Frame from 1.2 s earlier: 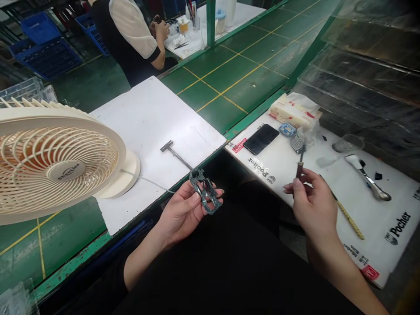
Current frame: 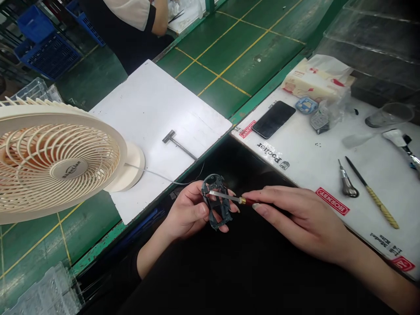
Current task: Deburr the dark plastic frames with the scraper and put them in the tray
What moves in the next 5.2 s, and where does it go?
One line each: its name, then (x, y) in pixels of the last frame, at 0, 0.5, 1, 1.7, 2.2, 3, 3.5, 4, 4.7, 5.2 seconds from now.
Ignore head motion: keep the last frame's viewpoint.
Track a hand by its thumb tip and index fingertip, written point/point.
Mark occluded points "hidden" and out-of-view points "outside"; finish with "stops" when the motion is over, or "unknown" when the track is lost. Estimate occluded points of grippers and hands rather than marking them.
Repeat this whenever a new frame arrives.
dark plastic car-body frame: (217, 201) (220, 201) (221, 211) (222, 222) (218, 211) (212, 199) (201, 187) (188, 190) (184, 192) (186, 197)
red-handled scraper: (243, 200) (242, 200) (243, 202) (244, 213) (237, 210) (230, 205) (227, 191) (215, 193) (214, 201) (222, 206)
left hand: (207, 206)/(213, 200) (211, 208)/(217, 200) (211, 213)/(229, 187) (217, 231)/(230, 197) (219, 228)/(230, 202) (214, 217)/(212, 178) (207, 204)/(194, 166) (204, 209)/(178, 170) (201, 203)/(177, 171) (204, 207)/(183, 174)
right hand: (255, 205)/(241, 201) (259, 206)/(241, 200) (261, 211)/(240, 203) (269, 219)/(246, 213) (261, 214)/(242, 208) (251, 213)/(236, 205) (252, 203)/(235, 191) (245, 205)/(218, 186) (241, 207)/(216, 190) (250, 217)/(228, 195)

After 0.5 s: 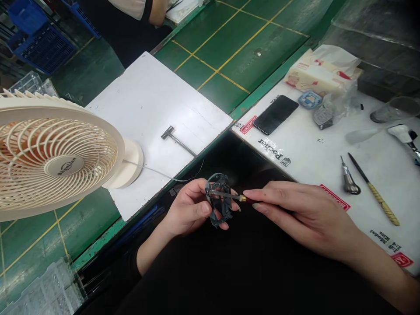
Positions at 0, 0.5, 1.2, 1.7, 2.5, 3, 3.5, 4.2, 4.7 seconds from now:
dark plastic car-body frame: (219, 199) (220, 209) (221, 220) (218, 209) (212, 196) (200, 185) (186, 188) (182, 189) (184, 194)
red-handled scraper: (243, 199) (244, 200) (244, 212) (237, 208) (230, 203) (226, 189) (214, 192) hidden (221, 208)
left hand: (210, 206)/(216, 197) (210, 211)/(229, 185) (217, 229)/(230, 194) (218, 226)/(230, 200) (213, 215)/(211, 175) (206, 202)/(192, 163) (203, 207)/(176, 167) (199, 201)/(174, 168) (202, 205)/(181, 171)
right hand: (259, 204)/(241, 198) (261, 209)/(240, 201) (269, 217)/(246, 210) (261, 212)/(242, 206) (251, 211)/(236, 203) (252, 201)/(235, 189) (246, 203)/(217, 183) (241, 205)/(215, 187) (250, 216)/(228, 194)

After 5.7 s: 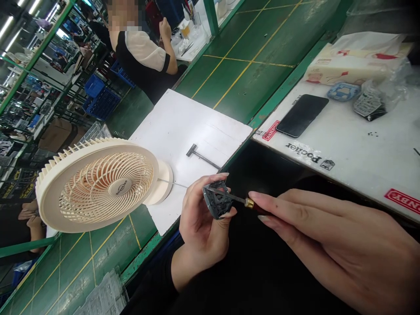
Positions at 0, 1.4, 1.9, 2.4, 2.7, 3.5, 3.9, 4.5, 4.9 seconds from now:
dark plastic car-body frame: (218, 199) (226, 200) (224, 194) (222, 188) (221, 184) (246, 191) (264, 196) (263, 207) (258, 199)
red-handled scraper: (249, 203) (261, 200) (263, 202) (261, 201) (262, 196) (402, 141) (412, 162) stops
left hand: (235, 208)/(211, 179) (241, 214)/(223, 182) unknown
right hand: (274, 215)/(249, 194) (277, 211)/(252, 195) (275, 211)/(250, 195) (273, 210)/(250, 195) (279, 205)/(256, 194) (382, 164)/(379, 160) (280, 189)/(273, 193) (269, 195)/(285, 206) (272, 189)/(273, 201)

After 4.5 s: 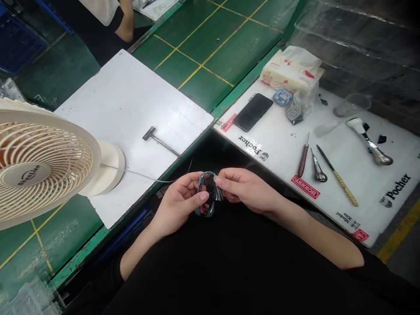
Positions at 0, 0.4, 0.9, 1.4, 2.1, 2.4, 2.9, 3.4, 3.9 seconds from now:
left hand: (208, 194)/(209, 176) (206, 180)/(209, 172) (215, 187)/(213, 177) (212, 192)/(212, 178) (210, 189)/(211, 178) (211, 193)/(210, 176) (213, 195)/(208, 176) (211, 192)/(206, 175) (210, 190)/(207, 177)
right hand: (212, 182)/(227, 191) (216, 176)/(218, 187) (212, 191)/(216, 195) (217, 190)/(216, 185) (213, 189)/(215, 184) (213, 189)/(219, 194) (216, 191)/(219, 191) (214, 195)/(221, 196) (213, 198)/(223, 195)

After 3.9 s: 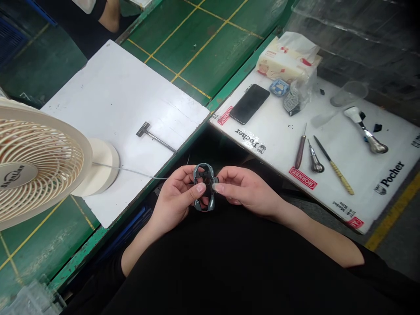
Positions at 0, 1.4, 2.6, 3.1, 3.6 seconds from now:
dark plastic car-body frame: (204, 186) (205, 187) (212, 187) (212, 177) (207, 187)
left hand: (207, 185)/(204, 172) (207, 196)/(200, 182) (207, 184)/(206, 181) (206, 189)/(203, 176) (211, 198)/(199, 186)
right hand: (210, 192)/(220, 190) (214, 192)/(215, 194) (218, 170)/(220, 177) (221, 173)/(224, 179) (218, 193)/(218, 193)

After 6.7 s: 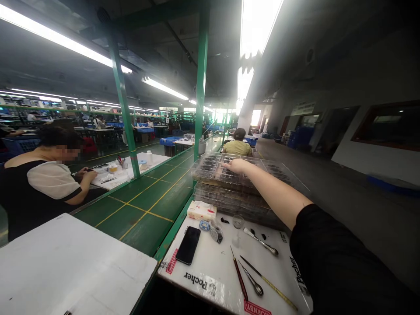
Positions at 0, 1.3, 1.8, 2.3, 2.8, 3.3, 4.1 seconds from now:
dark plastic car-body frame: hidden (227, 154) outside outside outside outside outside
red-handled scraper: (239, 274) (239, 274) (239, 274) (239, 274) (238, 267) (226, 292) outside
right hand: (222, 166)/(224, 164) (220, 156)/(223, 158) outside outside/(205, 311) (239, 279)/(246, 286) unknown

